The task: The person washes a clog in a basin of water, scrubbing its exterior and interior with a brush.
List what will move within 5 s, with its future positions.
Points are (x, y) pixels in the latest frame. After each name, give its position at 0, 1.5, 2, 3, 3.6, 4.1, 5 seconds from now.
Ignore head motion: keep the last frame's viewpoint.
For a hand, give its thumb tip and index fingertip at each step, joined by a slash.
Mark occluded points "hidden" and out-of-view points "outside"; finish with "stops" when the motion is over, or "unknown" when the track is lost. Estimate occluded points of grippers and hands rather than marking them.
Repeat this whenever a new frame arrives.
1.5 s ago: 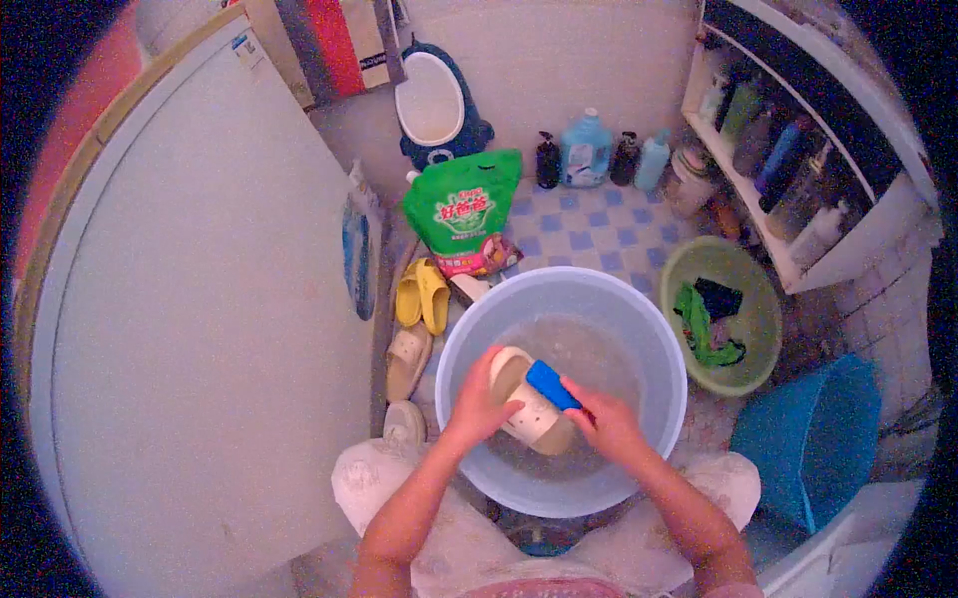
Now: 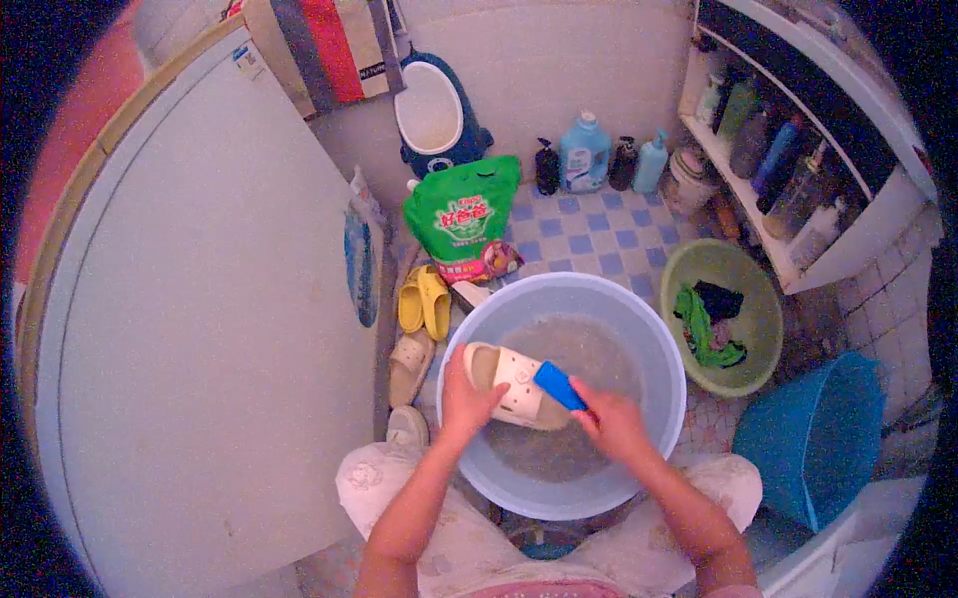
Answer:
left hand: (502, 386)/(460, 344) (502, 388)/(467, 343) (510, 392)/(476, 345) (513, 392)/(480, 343) stops

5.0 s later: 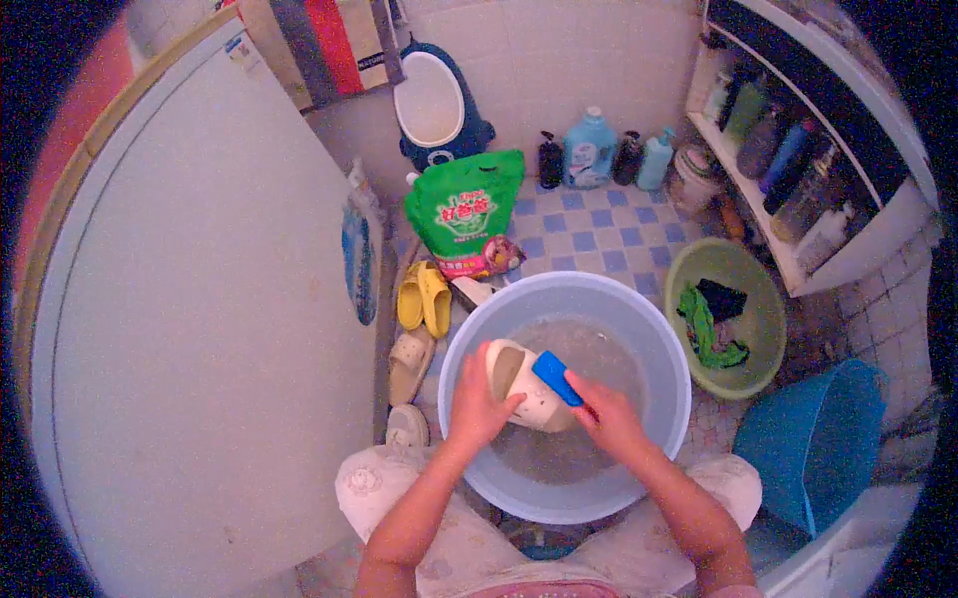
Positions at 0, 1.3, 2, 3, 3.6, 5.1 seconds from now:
blue scrub brush with red handle: (560, 381) (579, 385) (585, 389) (560, 378) (560, 392) (562, 403)
right hand: (572, 408)/(569, 370) (595, 410)/(584, 375) (599, 417)/(590, 383) (576, 409)/(573, 372) (560, 432)/(570, 391) (561, 442)/(572, 395)

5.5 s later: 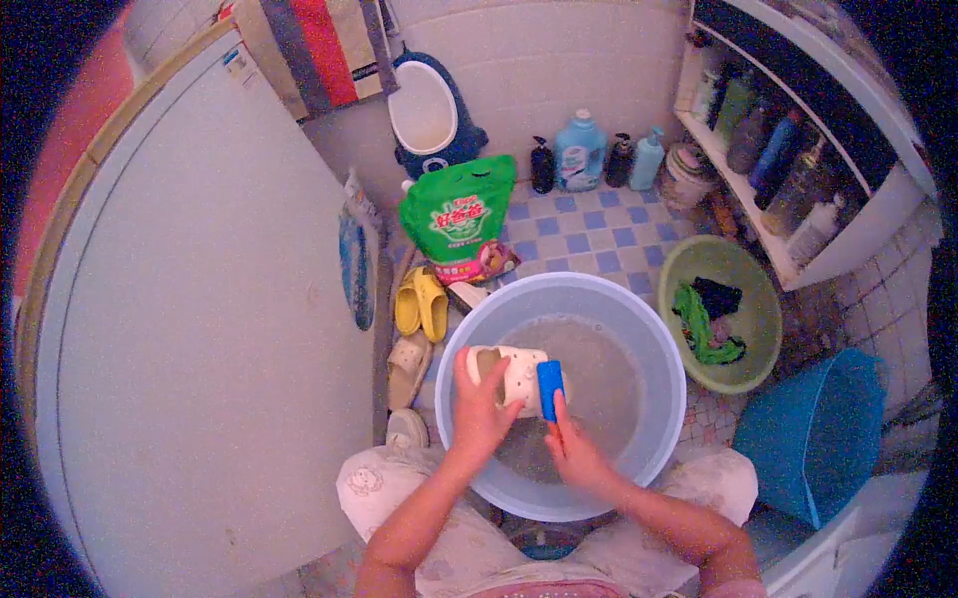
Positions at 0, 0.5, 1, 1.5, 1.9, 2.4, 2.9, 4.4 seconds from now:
blue scrub brush with red handle: (552, 393) (562, 362) (561, 355) (557, 361) (555, 411) (555, 401) (557, 404) (549, 388)
right hand: (550, 436)/(564, 390) (563, 400)/(579, 354) (567, 392)/(578, 350) (565, 403)/(571, 361) (565, 452)/(562, 412) (567, 444)/(560, 404) (567, 444)/(562, 405) (561, 420)/(560, 378)

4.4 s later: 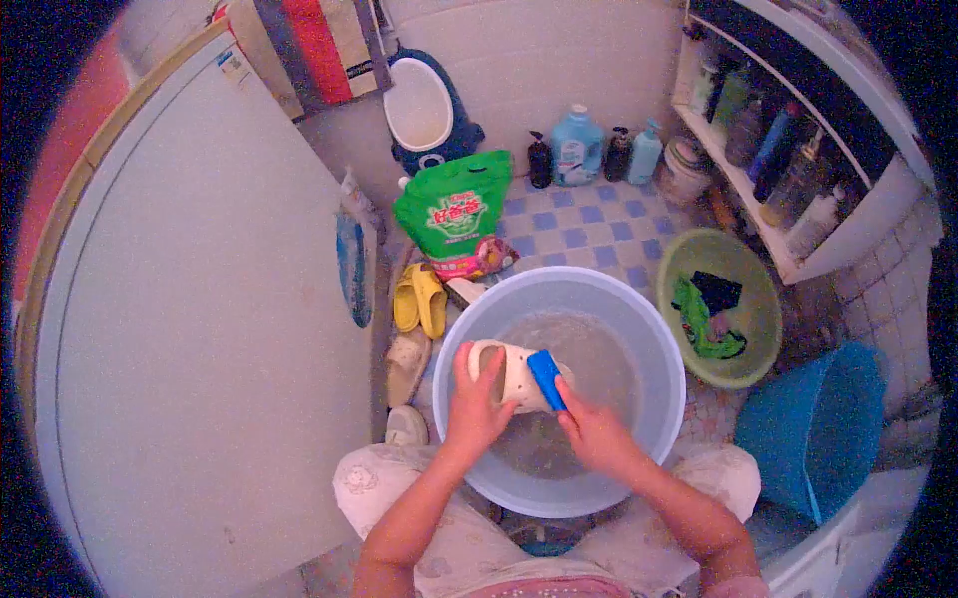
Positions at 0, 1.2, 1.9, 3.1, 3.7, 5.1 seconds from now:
blue scrub brush with red handle: (549, 384) (576, 368) (542, 377) (544, 370) (538, 385) (568, 384)
left hand: (512, 403)/(504, 350) (510, 393)/(473, 330) (523, 396)/(497, 339) (527, 395)/(501, 341) (520, 398)/(486, 341) (509, 400)/(478, 358)
right hand: (562, 416)/(561, 374) (585, 405)/(589, 369) (554, 421)/(556, 377) (562, 403)/(561, 362) (552, 419)/(552, 377) (569, 409)/(575, 378)

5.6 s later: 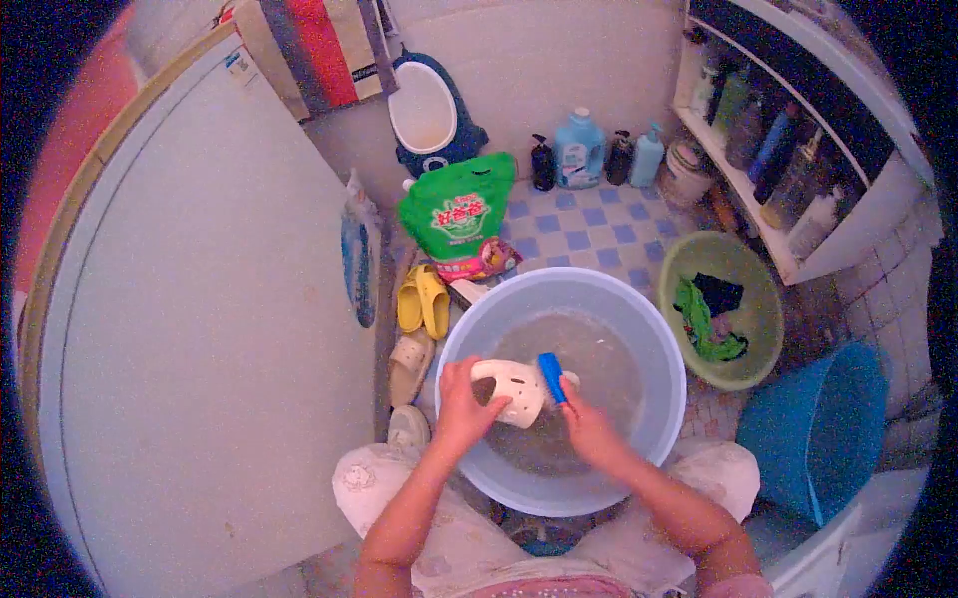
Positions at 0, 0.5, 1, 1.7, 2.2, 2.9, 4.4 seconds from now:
blue scrub brush with red handle: (555, 381) (547, 382) (559, 351) (532, 403) (534, 402) (545, 353) (537, 371)
left hand: (506, 400)/(475, 357) (504, 403)/(472, 351) (521, 404)/(503, 352) (514, 401)/(487, 351) (513, 404)/(487, 351) (524, 410)/(500, 353) (520, 412)/(494, 356)
right hand: (562, 410)/(564, 376) (557, 411)/(558, 376) (565, 386)/(568, 350) (543, 439)/(541, 398) (545, 442)/(544, 397) (556, 394)/(561, 349) (554, 412)/(549, 372)

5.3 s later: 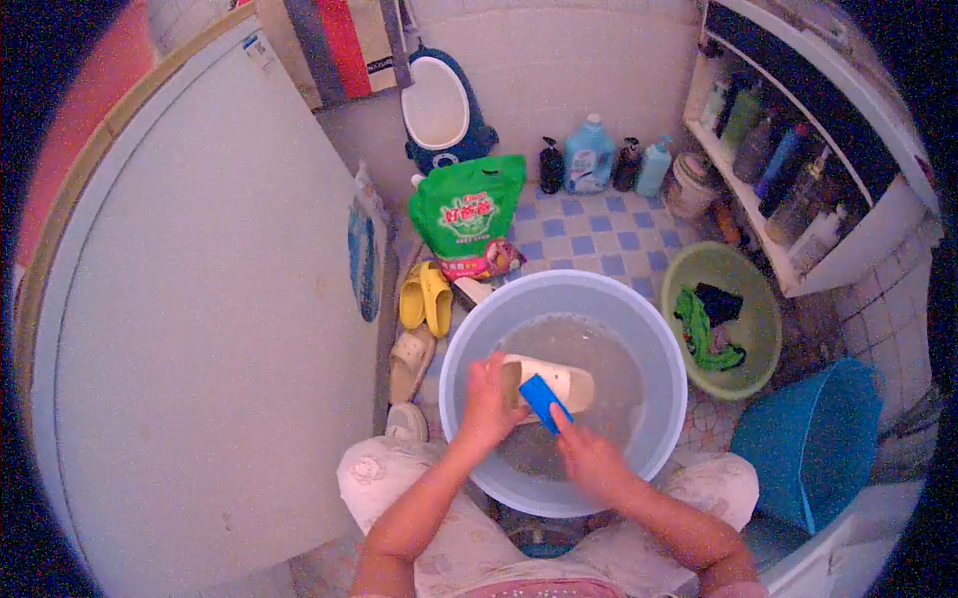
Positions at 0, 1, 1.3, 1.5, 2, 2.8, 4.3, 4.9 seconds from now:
cream perforated clog: (545, 387) (550, 386) (547, 390) (549, 388) (549, 387) (548, 388) (532, 370) (534, 377)
blue scrub brush with red handle: (546, 405) (548, 394) (550, 364) (549, 381) (554, 375) (550, 407) (552, 370) (576, 360)
right hand: (566, 446)/(558, 406) (562, 435)/(558, 393) (564, 403)/(563, 363) (563, 423)/(559, 381) (568, 415)/(566, 375) (566, 448)/(564, 410) (567, 401)/(566, 369) (585, 389)/(588, 360)

